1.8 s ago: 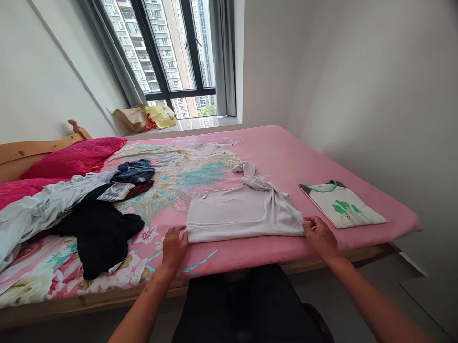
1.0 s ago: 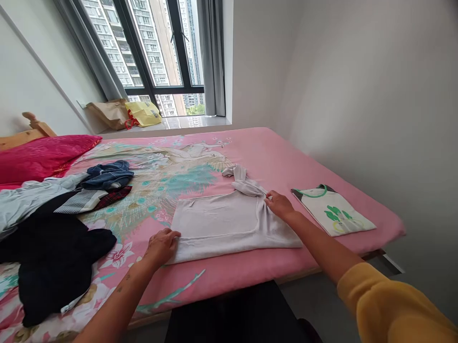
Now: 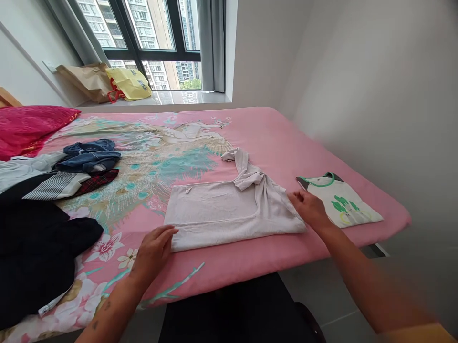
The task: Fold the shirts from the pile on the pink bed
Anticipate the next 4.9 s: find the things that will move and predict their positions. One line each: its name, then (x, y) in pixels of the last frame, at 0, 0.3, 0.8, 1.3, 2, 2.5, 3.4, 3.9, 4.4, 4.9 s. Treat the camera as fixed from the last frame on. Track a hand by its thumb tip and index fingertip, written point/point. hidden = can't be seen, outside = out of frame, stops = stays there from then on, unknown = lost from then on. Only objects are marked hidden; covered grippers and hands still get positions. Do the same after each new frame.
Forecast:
left hand: (170, 236)/(178, 230) (182, 249)/(186, 238) (187, 264)/(187, 240) (210, 256)/(202, 232) (207, 226)/(207, 227) (249, 174)/(245, 179) (171, 236)/(170, 239) (174, 248)/(166, 256) (184, 240)/(172, 252) (184, 232)/(179, 239)
right hand: (289, 195)/(292, 201) (304, 233)/(302, 227) (303, 231)/(308, 236) (255, 252)/(252, 231) (261, 247)/(254, 226) (262, 246)/(256, 223) (258, 250)/(257, 233) stops

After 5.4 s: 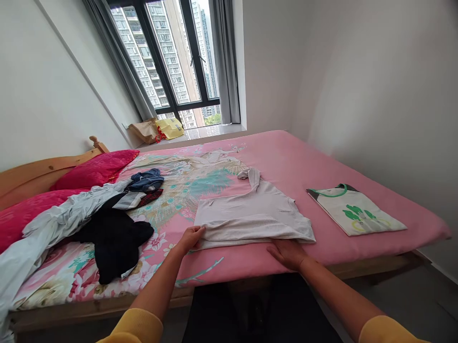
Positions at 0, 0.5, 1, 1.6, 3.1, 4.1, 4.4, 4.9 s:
left hand: (208, 224)/(204, 232) (208, 225)/(203, 234) (207, 223)/(208, 229) (204, 223)/(202, 232) (206, 226)/(207, 225) (210, 220)/(213, 215) (210, 218)/(212, 220) (210, 217)/(208, 219)
right hand: (268, 248)/(267, 237) (268, 248)/(267, 237) (268, 246)/(269, 234) (269, 243)/(271, 234) (263, 212)/(261, 213) (263, 217)/(260, 216) stops

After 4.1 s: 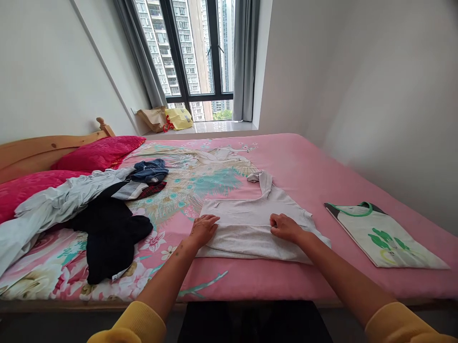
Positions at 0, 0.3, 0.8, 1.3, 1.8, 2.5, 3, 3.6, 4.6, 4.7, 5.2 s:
left hand: (216, 225)/(220, 220) (216, 222)/(218, 225) (216, 221)/(212, 222) (220, 237)/(222, 224) (237, 244)/(235, 227) (237, 251)/(239, 237) (319, 294)/(316, 263) (319, 277)/(313, 255) (281, 271)/(269, 250) (279, 272)/(269, 249) (211, 225)/(213, 218)
right hand: (276, 229)/(272, 227) (276, 230)/(273, 229) (279, 228)/(274, 225) (264, 239)/(256, 235) (260, 248)/(256, 234) (312, 255)/(306, 251) (315, 252)/(309, 248) (327, 268)/(320, 257) (282, 257)/(282, 240) (284, 259)/(284, 239) (284, 262)/(284, 242)

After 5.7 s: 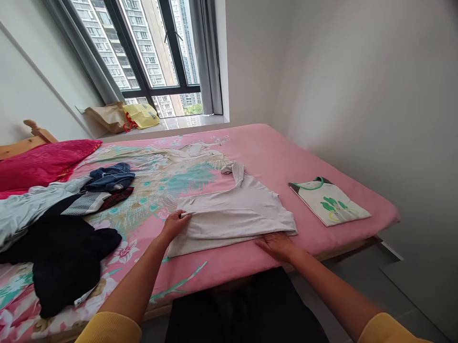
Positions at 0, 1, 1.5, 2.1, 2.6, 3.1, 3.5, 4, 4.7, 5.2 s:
left hand: (189, 215)/(189, 217) (183, 230)/(180, 222) (190, 244)/(205, 235) (188, 234)/(197, 231) (202, 231)/(213, 230) (214, 240)/(210, 219) (207, 247)/(205, 221) (191, 237)/(198, 233) (186, 243)/(196, 241) (184, 249)/(195, 244)
right hand: (257, 242)/(256, 224) (277, 247)/(276, 235) (255, 235)/(245, 222) (274, 233)/(264, 223) (249, 224)/(238, 221) (244, 228)/(243, 211) unknown

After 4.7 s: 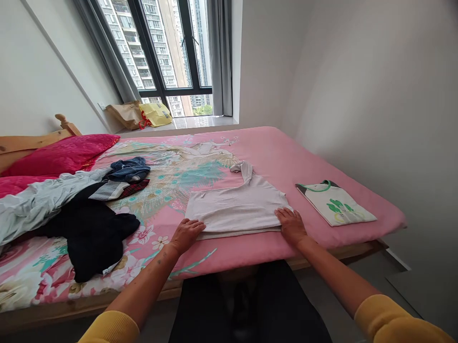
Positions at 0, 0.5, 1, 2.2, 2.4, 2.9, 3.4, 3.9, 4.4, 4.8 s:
light grey long-sleeved shirt: (241, 208) (241, 208) (243, 208) (237, 214) (236, 215) (237, 217) (240, 207) (237, 214) (235, 212) (241, 211)
left hand: (199, 229)/(207, 229) (197, 234)/(206, 231) (216, 227)/(227, 224) (205, 193)/(203, 188) (202, 193)/(202, 188) (198, 197)/(202, 192) (196, 194)/(198, 194) (189, 216)/(195, 217) (236, 232)/(230, 205) (259, 210)/(259, 207)
right hand: (284, 222)/(275, 211) (289, 222)/(279, 212) (252, 217)/(241, 214) (243, 186)/(246, 179) (243, 179)/(249, 171) (241, 172)/(239, 169) (264, 161)/(265, 162) (281, 200)/(282, 202) (281, 211)/(280, 209) (285, 225)/(279, 220)

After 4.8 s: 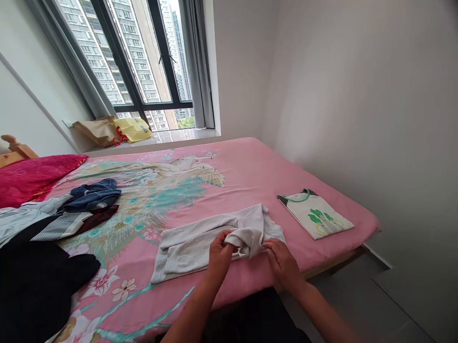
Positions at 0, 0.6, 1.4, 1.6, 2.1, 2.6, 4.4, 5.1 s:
left hand: (238, 239)/(238, 235) (220, 223)/(220, 223) (253, 315)/(261, 311) (225, 258)/(231, 255) (217, 232)/(221, 225) (216, 234)/(213, 222) (268, 247)/(268, 235) (211, 270)/(216, 262)
right hand: (269, 251)/(262, 245) (257, 240)/(252, 233) (254, 228)/(247, 218) (257, 223)/(252, 212) (250, 215)/(248, 208) (268, 208)/(264, 199) (251, 214)/(248, 204) (268, 197)/(266, 201)

